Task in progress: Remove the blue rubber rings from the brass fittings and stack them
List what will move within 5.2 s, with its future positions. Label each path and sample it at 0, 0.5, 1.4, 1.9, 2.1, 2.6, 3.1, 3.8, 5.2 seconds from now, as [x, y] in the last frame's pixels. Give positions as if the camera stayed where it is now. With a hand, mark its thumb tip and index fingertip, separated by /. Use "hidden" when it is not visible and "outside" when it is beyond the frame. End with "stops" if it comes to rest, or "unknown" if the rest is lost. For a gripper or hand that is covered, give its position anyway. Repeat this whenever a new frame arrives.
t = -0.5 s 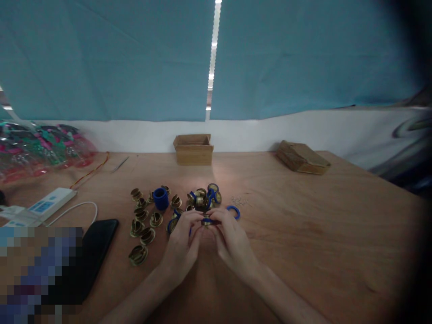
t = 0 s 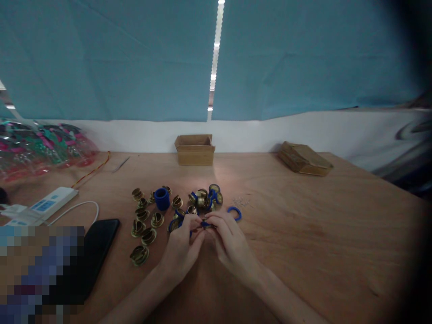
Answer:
brass fitting: [206, 223] [208, 220] [209, 223] [209, 222] [210, 222] [211, 222] [212, 222] [216, 226] [204, 223]
blue rubber ring: [206, 225] [209, 221] [210, 227] [210, 226] [210, 225] [212, 225] [212, 226] [217, 230] [195, 229]
left hand: [202, 230]/[202, 224] [205, 232]/[201, 224] [204, 235]/[204, 231] [204, 234]/[203, 234] [204, 233]/[203, 233] [206, 232]/[204, 234] [204, 234]/[203, 236] [207, 236]/[205, 240] [203, 223]/[202, 222]
right hand: [214, 230]/[205, 222] [214, 227]/[211, 213] [216, 229]/[213, 222] [215, 228]/[213, 224] [213, 227]/[214, 223] [211, 225]/[214, 223] [211, 227]/[214, 224] [211, 227]/[223, 231] [212, 228]/[213, 225]

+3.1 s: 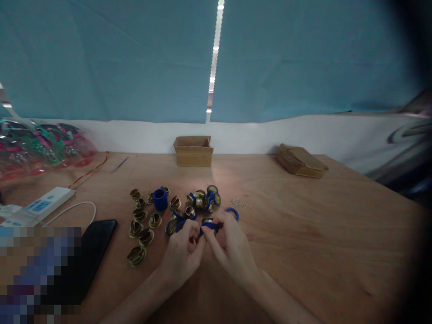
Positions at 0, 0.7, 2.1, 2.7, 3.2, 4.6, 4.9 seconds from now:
brass fitting: [209, 222] [213, 227] [202, 224] [203, 225] [209, 222] [207, 233] [207, 231]
blue rubber ring: [209, 227] [215, 231] [193, 230] [194, 230] [198, 228] hidden hidden
left hand: [202, 235]/[200, 237] [205, 237]/[202, 241] [200, 224]/[199, 223] [201, 225]/[201, 223] [201, 224]/[200, 228] [206, 226]/[212, 234] [207, 226]/[210, 234]
right hand: [209, 228]/[211, 224] [209, 228]/[220, 232] [210, 229]/[211, 226] [207, 231]/[210, 226] [208, 228]/[215, 224] [209, 239]/[213, 238] [209, 235]/[210, 234]

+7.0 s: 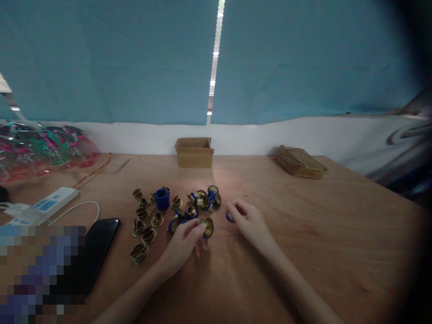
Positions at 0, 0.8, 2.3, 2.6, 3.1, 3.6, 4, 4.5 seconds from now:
brass fitting: [207, 228] [208, 230] [209, 295] [209, 288] [211, 280] [211, 278] [211, 275] [208, 275]
blue rubber ring: hidden [212, 223] [214, 203] [214, 207] [183, 196] [163, 187] [160, 190] [160, 192]
left hand: [204, 223]/[206, 234] [206, 226]/[208, 233] [217, 248]/[219, 253] [222, 273]/[222, 261] [227, 287]/[216, 277] [227, 287]/[215, 275] [226, 280]/[212, 269] [225, 283]/[213, 266]
right hand: [228, 204]/[230, 216] [233, 203]/[231, 205] [215, 210]/[217, 213] [213, 213]/[214, 212] [186, 203]/[188, 201] [168, 182]/[167, 186] [164, 185]/[163, 189] [190, 188]/[188, 192]

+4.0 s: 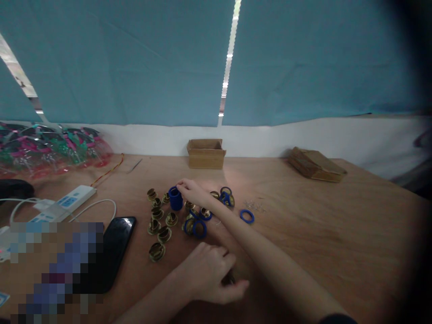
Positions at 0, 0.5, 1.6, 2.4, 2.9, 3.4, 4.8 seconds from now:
brass fitting: [229, 278] [228, 277] [185, 262] [181, 259] [176, 250] [172, 247] [172, 247]
left hand: [245, 285]/[229, 273] [246, 287]/[231, 270] [189, 266]/[187, 250] [186, 260]/[180, 250] [180, 254]/[170, 240] [210, 250]/[213, 249] [218, 220]/[218, 214]
right hand: [178, 186]/[176, 190] [205, 189]/[202, 193] [217, 225]/[213, 229] [218, 223]/[214, 226] [229, 210]/[220, 204] [227, 209]/[220, 201] [225, 219]/[217, 206]

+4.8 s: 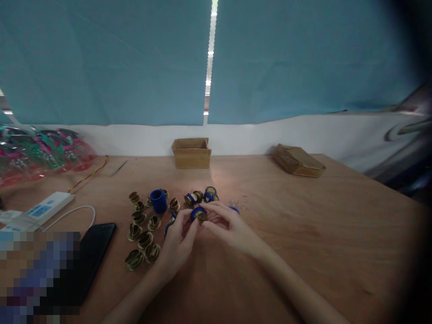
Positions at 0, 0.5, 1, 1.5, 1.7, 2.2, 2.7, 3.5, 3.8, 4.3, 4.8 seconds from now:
brass fitting: [198, 216] [198, 217] [198, 219] [199, 223] [199, 224] [202, 222] [201, 220] [204, 223] [204, 223] [200, 216] [205, 216]
blue rubber ring: [198, 212] [198, 214] [198, 216] [199, 220] [199, 222] [204, 220] [201, 220] [204, 225] [205, 227] [200, 218] [208, 235]
left hand: [199, 221]/[200, 215] [200, 223]/[198, 217] [201, 225]/[199, 218] [198, 231]/[198, 218] [197, 232]/[198, 218] [196, 231]/[202, 219] [194, 227]/[197, 217] [197, 231]/[195, 224] [197, 234]/[195, 228] [195, 223]/[190, 221] [197, 234]/[199, 229]
right hand: [206, 220]/[198, 207] [207, 221]/[203, 213] [209, 223]/[205, 213] [211, 227]/[205, 217] [212, 227]/[205, 222] [210, 226]/[204, 219] [208, 227]/[204, 217] [211, 228]/[211, 223] [211, 230]/[212, 226] [206, 223]/[208, 208] [212, 211]/[213, 206]

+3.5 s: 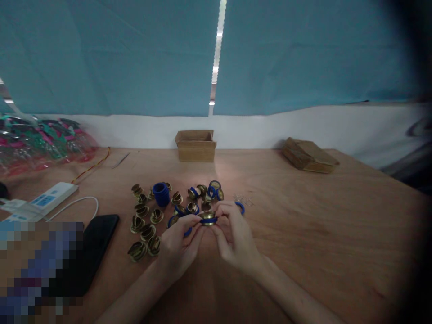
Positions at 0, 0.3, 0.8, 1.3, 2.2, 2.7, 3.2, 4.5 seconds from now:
brass fitting: [209, 219] [209, 219] [205, 211] [211, 211] [212, 215] [209, 208] [208, 209] [204, 215]
blue rubber ring: [209, 221] [209, 223] [204, 213] [213, 231] [157, 186] stops
left hand: [200, 226]/[198, 219] [201, 229]/[199, 223] [198, 218]/[194, 216] [201, 229]/[203, 224] [157, 181]/[153, 183] [205, 205]/[208, 211] [207, 207]/[211, 198] [213, 225]/[213, 207]
right hand: [215, 223]/[215, 218] [215, 226]/[217, 222] [210, 218]/[213, 203] [216, 206]/[217, 201] [214, 208]/[215, 206] [214, 214]/[213, 214] [216, 212]/[215, 208] [208, 215]/[212, 225]

